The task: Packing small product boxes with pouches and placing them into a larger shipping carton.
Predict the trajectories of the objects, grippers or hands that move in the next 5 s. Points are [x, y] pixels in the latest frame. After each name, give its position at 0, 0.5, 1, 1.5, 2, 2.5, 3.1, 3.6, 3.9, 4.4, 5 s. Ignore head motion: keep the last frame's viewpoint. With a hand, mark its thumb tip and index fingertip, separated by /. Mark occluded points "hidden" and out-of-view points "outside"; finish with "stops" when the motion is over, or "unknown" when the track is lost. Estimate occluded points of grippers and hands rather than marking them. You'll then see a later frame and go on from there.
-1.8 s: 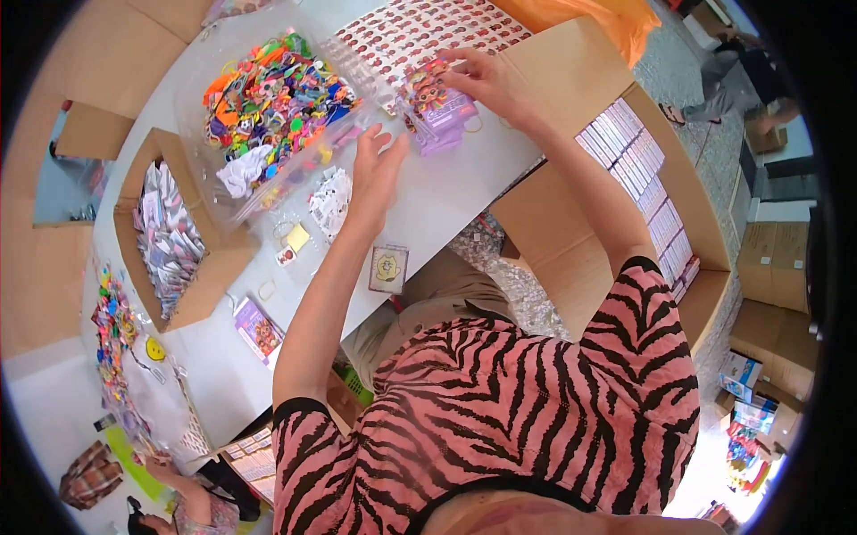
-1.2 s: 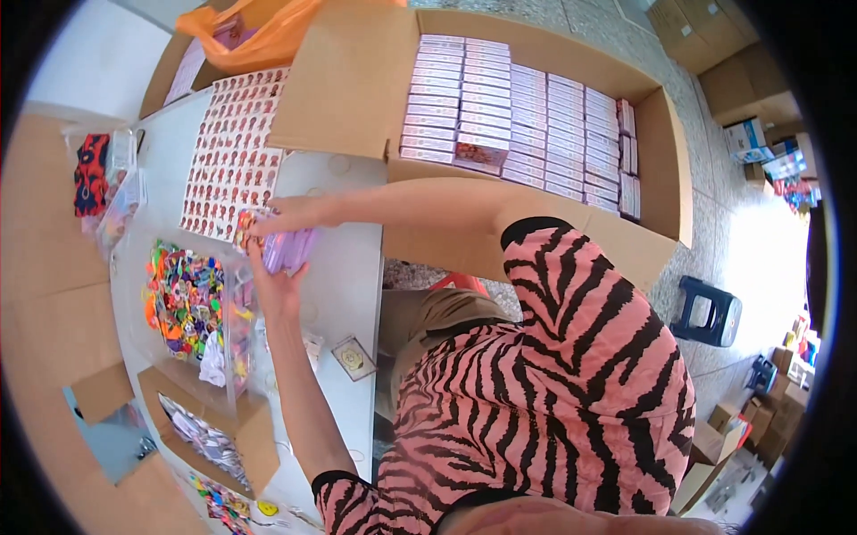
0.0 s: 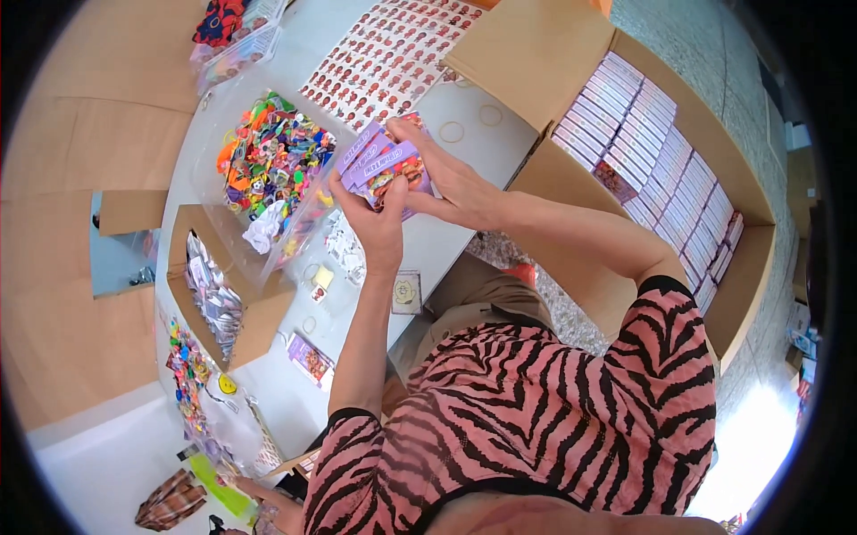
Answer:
bunch of purple product boxes: [388, 170] [389, 147] [393, 141] [395, 170] [606, 149] [613, 181] [614, 182] [621, 175] stops
single purple product box: [359, 152] [350, 134] [357, 121] [350, 168] [438, 170] [452, 171] [483, 181] [635, 177] [619, 192] stops
left hand: [398, 177]/[346, 157] [393, 156]/[338, 143] [327, 161]/[348, 124] [308, 163]/[369, 124] [411, 164]/[427, 145] [420, 162]/[430, 145] [453, 178]/[454, 153] [605, 179]/[617, 167] [591, 191]/[603, 183] [584, 189]/[594, 184] [588, 194]/[594, 175]
right hand: [402, 201]/[391, 131] [409, 174]/[408, 121] [407, 167]/[409, 112] [388, 192]/[376, 135] [580, 172]/[563, 115] [601, 203]/[594, 167] [586, 196]/[586, 157] [582, 188]/[591, 150] [592, 185]/[594, 152] [616, 214]/[611, 164] [610, 224]/[614, 197]

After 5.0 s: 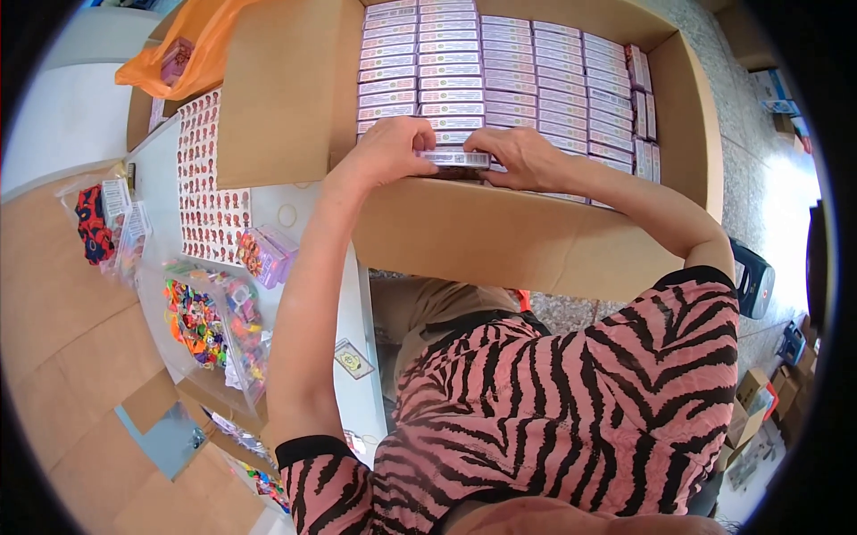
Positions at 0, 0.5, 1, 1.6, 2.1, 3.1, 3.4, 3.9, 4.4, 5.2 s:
single purple product box: [454, 159] [445, 170] [429, 164] stops
stack of three purple product boxes: [266, 254] [266, 254] [266, 254] [266, 254] [266, 254] [266, 254] [266, 254] [278, 232] [287, 261] [316, 269]
left hand: [434, 174]/[431, 146] [417, 172]/[410, 157] [380, 150]/[377, 149] [390, 146]/[387, 150] [407, 140]/[388, 129] [423, 151]/[415, 129] [261, 244]/[229, 237] [252, 247]/[262, 232] [270, 288]/[269, 264] [296, 266]/[299, 255]
right hand: [484, 178]/[466, 150] [475, 178]/[455, 170] [488, 161]/[488, 150] [474, 125]/[467, 125] [473, 136]/[470, 133] [494, 76]/[483, 82] [455, 79]/[437, 50] [270, 225]/[291, 204] [291, 277]/[269, 242] [341, 279]/[287, 266]

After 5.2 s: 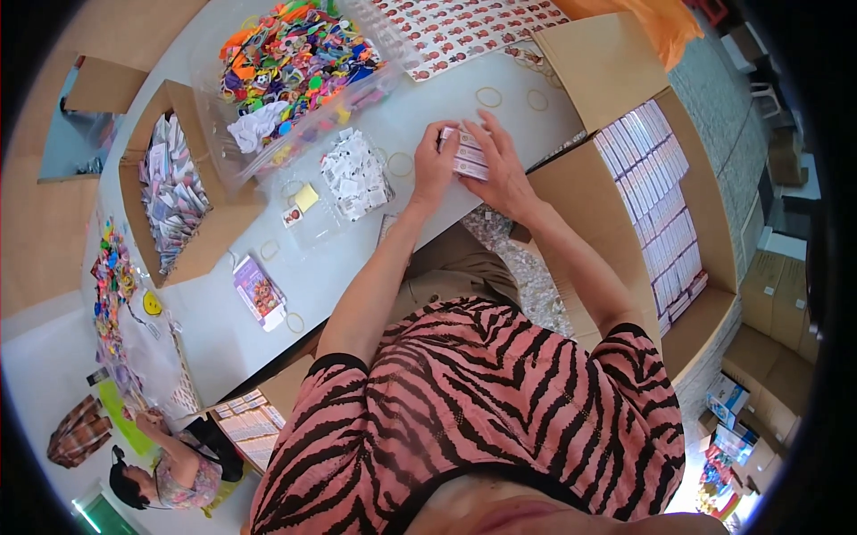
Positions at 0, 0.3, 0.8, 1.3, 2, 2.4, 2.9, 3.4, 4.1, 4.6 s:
stack of three purple product boxes: [465, 152] [473, 152] [481, 140] [478, 140] [491, 158] [564, 204] [693, 216] [682, 194] stops
left hand: [450, 130]/[454, 127] [450, 129]/[455, 128] [412, 139]/[425, 137] [405, 138]/[417, 129] [478, 164]/[451, 116] [538, 232]/[521, 150] [442, 194]/[435, 136] [364, 223]/[359, 192] [377, 226]/[378, 203] [372, 232]/[372, 211]
right hand: [463, 179]/[464, 124] [467, 182]/[489, 123] [476, 152]/[460, 109] [476, 152]/[467, 101] [501, 159]/[483, 110] [558, 230]/[561, 162] [678, 217]/[700, 209] [666, 198]/[690, 188] [665, 198]/[694, 199] [661, 202]/[674, 204]

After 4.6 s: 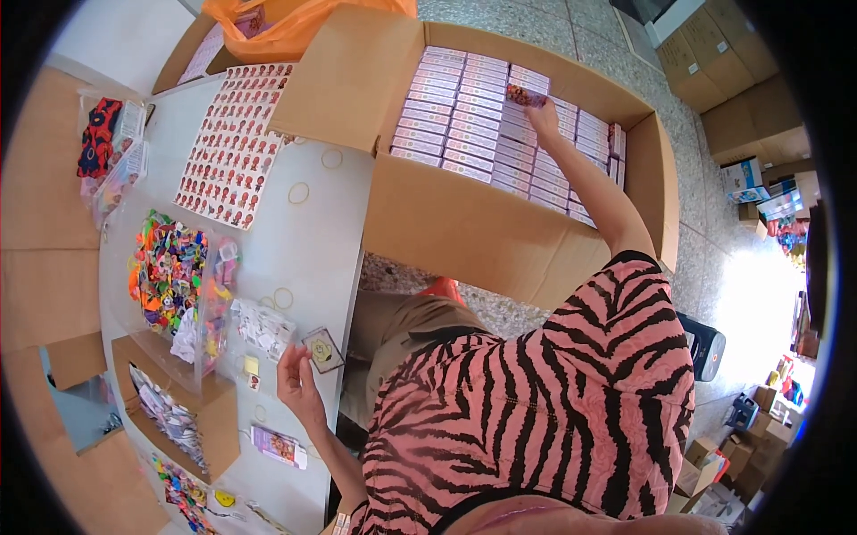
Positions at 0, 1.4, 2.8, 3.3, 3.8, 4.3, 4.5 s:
purple folding product box: [277, 445] [269, 435] [267, 383] [255, 384] [261, 394] [270, 405] [276, 400]
left hand: [301, 359]/[290, 344] [285, 423]/[263, 447] [305, 360]/[246, 385] [282, 367]/[253, 387] [289, 373]/[235, 397] [270, 401]/[254, 402] [278, 399]/[265, 398]
right hand: [520, 109]/[534, 97] [314, 369]/[305, 379] [251, 372]/[251, 366] [275, 383]/[242, 372] [273, 384]/[261, 382] [269, 381]/[258, 376] [277, 376]/[272, 374]

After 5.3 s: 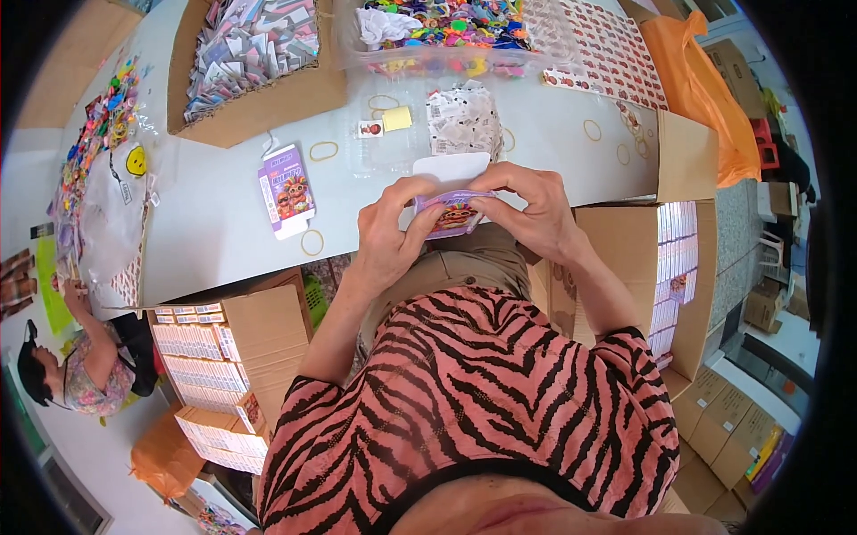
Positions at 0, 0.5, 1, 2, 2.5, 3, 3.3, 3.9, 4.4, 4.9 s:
purple folding product box: [451, 203] [449, 201] [458, 206] [464, 225] [457, 258] [458, 272] [458, 270] [455, 257] [470, 258] [468, 188]
left hand: [436, 205]/[423, 186] [449, 208]/[410, 163] [471, 227]/[453, 186] [466, 243]/[458, 206] [457, 254]/[448, 224] [438, 258]/[432, 226] [435, 254]/[427, 226] [467, 256]/[450, 224] [479, 244]/[459, 213] [480, 227]/[432, 153]
right hand: [473, 202]/[474, 189] [475, 203]/[476, 187] [482, 202]/[460, 157] [479, 200]/[468, 192] [475, 236]/[448, 219] [479, 244]/[457, 222] [474, 244]/[453, 223] [477, 232]/[456, 208] [480, 236]/[454, 214] [472, 184]/[461, 148]

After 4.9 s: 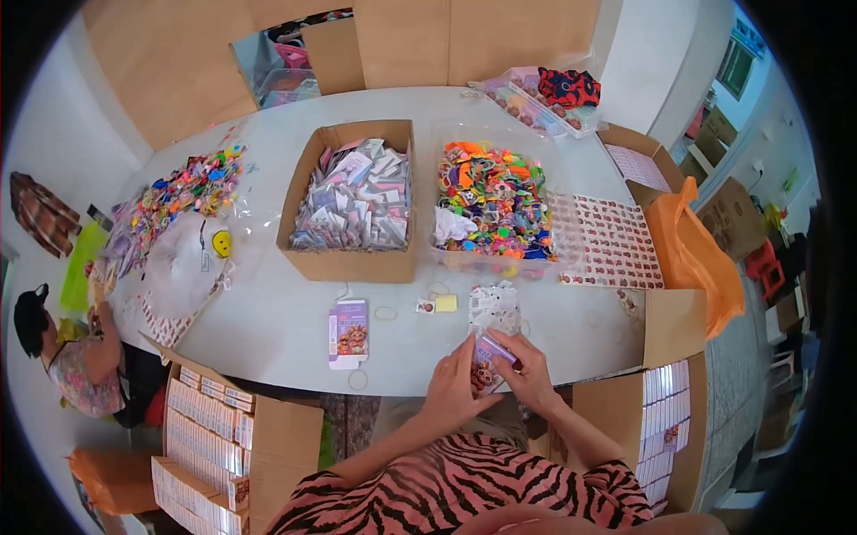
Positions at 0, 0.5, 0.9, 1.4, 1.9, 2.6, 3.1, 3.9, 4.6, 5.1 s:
purple folding product box: [490, 364] [484, 360] [466, 358] [471, 369] [471, 361] [473, 372] [474, 374] [466, 374] [473, 362] [419, 329]
left hand: [494, 394]/[469, 335] [479, 377]/[461, 330] [467, 372]/[447, 322] [462, 384]/[455, 333] [473, 375]/[452, 327] [462, 366]/[458, 332] [460, 365]/[453, 338] [448, 354]/[448, 336] [461, 382]/[456, 345] [435, 349]/[429, 326]
right hand: [494, 361]/[490, 334] [481, 366]/[481, 333] [483, 345]/[467, 325] [480, 357]/[469, 339] [469, 370]/[467, 339] [492, 363]/[486, 334] [493, 365]/[489, 336] [482, 360]/[476, 335] [481, 377]/[479, 350] [451, 324]/[439, 289]

